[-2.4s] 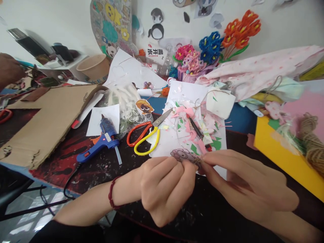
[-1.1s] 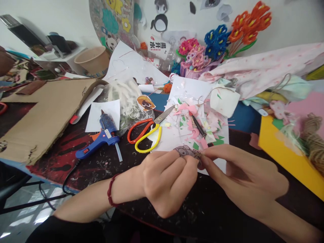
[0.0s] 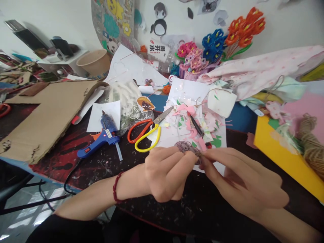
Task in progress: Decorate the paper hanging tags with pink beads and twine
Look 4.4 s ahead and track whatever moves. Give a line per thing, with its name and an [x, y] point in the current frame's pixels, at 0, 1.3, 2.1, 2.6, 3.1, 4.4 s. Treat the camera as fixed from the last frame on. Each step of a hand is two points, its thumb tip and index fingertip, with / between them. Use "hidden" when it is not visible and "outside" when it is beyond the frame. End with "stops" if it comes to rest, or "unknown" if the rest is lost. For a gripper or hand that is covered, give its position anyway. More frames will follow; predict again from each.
left hand: [190, 161]/[193, 159] [195, 164]/[197, 158] [196, 166]/[201, 161] [197, 174]/[200, 165] [196, 171]/[200, 167] [193, 159]/[196, 162]
right hand: [206, 157]/[201, 156] [205, 156]/[198, 153] [206, 164]/[206, 157] [210, 162]/[206, 159] [206, 157]/[206, 157] [202, 155]/[202, 153]

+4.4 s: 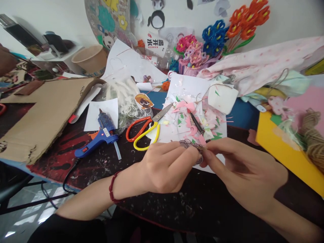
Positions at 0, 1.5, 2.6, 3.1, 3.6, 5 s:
short piece of twine: [193, 142] [185, 141] [184, 142] stops
left hand: [193, 158]/[196, 160] [197, 165]/[193, 164] [198, 164]/[195, 160] [202, 164]/[196, 160] [196, 169]/[194, 167] [197, 165]/[193, 162]
right hand: [203, 153]/[203, 152] [205, 153]/[204, 151] [207, 156]/[205, 155] [206, 159]/[203, 158] [206, 159]/[204, 156] [206, 161]/[203, 160]

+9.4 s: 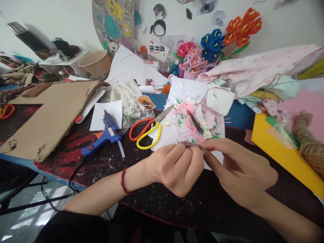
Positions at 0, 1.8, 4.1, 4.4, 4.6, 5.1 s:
cartoon paper hanging tag: [190, 145] [190, 146] [191, 147] [192, 143] [198, 145] [189, 136]
short piece of twine: hidden hidden hidden hidden [180, 177] [178, 158]
right hand: [204, 150]/[201, 148] [204, 152]/[202, 149] [204, 153]/[203, 151] [203, 149]/[203, 148] [200, 137]/[201, 135] [190, 123]/[191, 121]

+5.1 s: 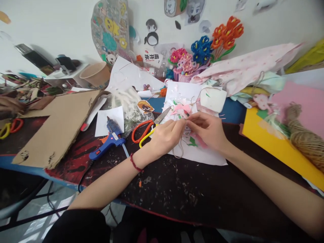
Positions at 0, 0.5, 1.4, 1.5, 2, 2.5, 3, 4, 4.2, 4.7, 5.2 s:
cartoon paper hanging tag: [186, 134] [184, 127] [184, 127] [185, 127] [185, 128] [185, 130] stops
short piece of twine: [178, 155] [180, 159] [180, 161] [180, 161] [180, 162] stops
left hand: [185, 124]/[184, 126] [185, 132]/[186, 131] [184, 131]/[185, 133] [184, 131]/[185, 132] [183, 131]/[186, 132] [184, 133]/[181, 140] [184, 132]/[184, 134] [184, 132]/[182, 137] [184, 132]/[181, 136] [184, 132]/[183, 133] [185, 134]/[183, 134]
right hand: [186, 122]/[187, 120] [187, 126]/[187, 125] [188, 128]/[187, 126] [188, 128]/[187, 126] [188, 128]/[187, 127] stops

